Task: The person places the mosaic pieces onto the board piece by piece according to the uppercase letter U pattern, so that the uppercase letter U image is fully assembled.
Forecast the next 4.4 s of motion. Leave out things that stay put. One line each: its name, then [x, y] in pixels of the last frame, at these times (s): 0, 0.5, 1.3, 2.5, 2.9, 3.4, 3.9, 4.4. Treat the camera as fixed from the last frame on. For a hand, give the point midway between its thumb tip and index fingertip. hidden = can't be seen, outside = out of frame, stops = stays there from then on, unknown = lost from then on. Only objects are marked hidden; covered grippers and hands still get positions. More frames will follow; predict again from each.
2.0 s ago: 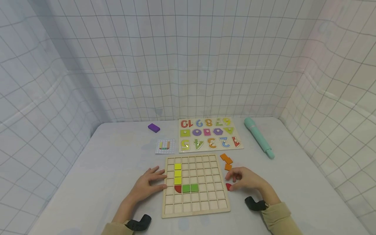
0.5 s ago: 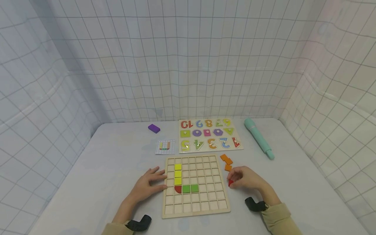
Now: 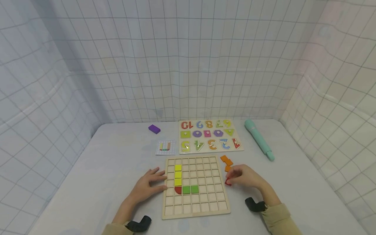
red quarter-circle mosaic piece: [228, 183] [213, 180] [202, 186] stops
right hand: [221, 181] [208, 178] [198, 184] [198, 187] [198, 187] [199, 187] [207, 177] [219, 165]

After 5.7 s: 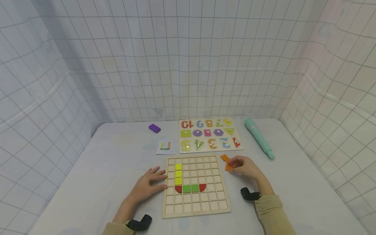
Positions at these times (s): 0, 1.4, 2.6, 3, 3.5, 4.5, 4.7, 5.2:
orange square mosaic piece: [229, 168] [229, 168] [228, 167] [224, 164] [209, 166] [202, 179] stops
right hand: [223, 167] [224, 169] [223, 168] [218, 165] [204, 167] [196, 179] stops

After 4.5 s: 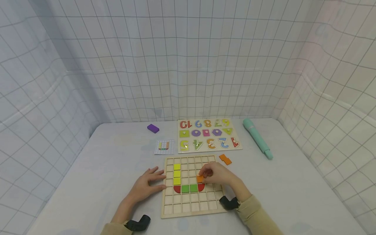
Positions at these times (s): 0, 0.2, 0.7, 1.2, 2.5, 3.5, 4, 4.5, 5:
right hand: [195, 179] [195, 179] [195, 179] [195, 179] [218, 152] [223, 153] [222, 155] [220, 158] [221, 159]

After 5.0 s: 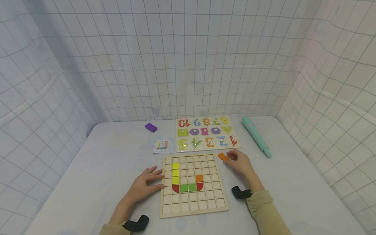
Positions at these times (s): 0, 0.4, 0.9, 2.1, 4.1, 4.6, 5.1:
orange square mosaic piece: [226, 159] [227, 159] [223, 158] [198, 170] stops
right hand: [220, 158] [221, 159] [217, 158] [192, 169] [192, 169] [197, 161] [208, 152]

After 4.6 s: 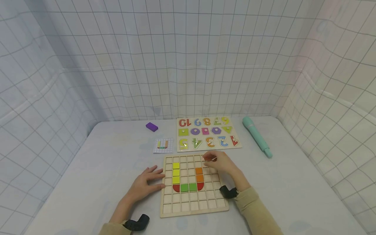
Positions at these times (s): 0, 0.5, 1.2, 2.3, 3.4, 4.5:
orange square mosaic piece: [222, 156] [222, 156] [222, 156] [222, 155] [222, 155] [214, 152]
right hand: [198, 160] [209, 152] [214, 152] [215, 154] [216, 155] [208, 152]

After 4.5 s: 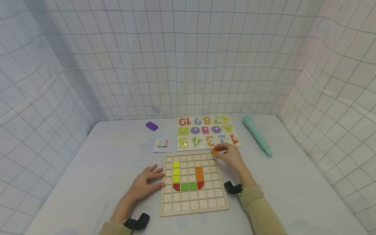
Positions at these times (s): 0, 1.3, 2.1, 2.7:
orange square mosaic piece: [214, 151] [199, 162] stops
right hand: [208, 151] [193, 161] stops

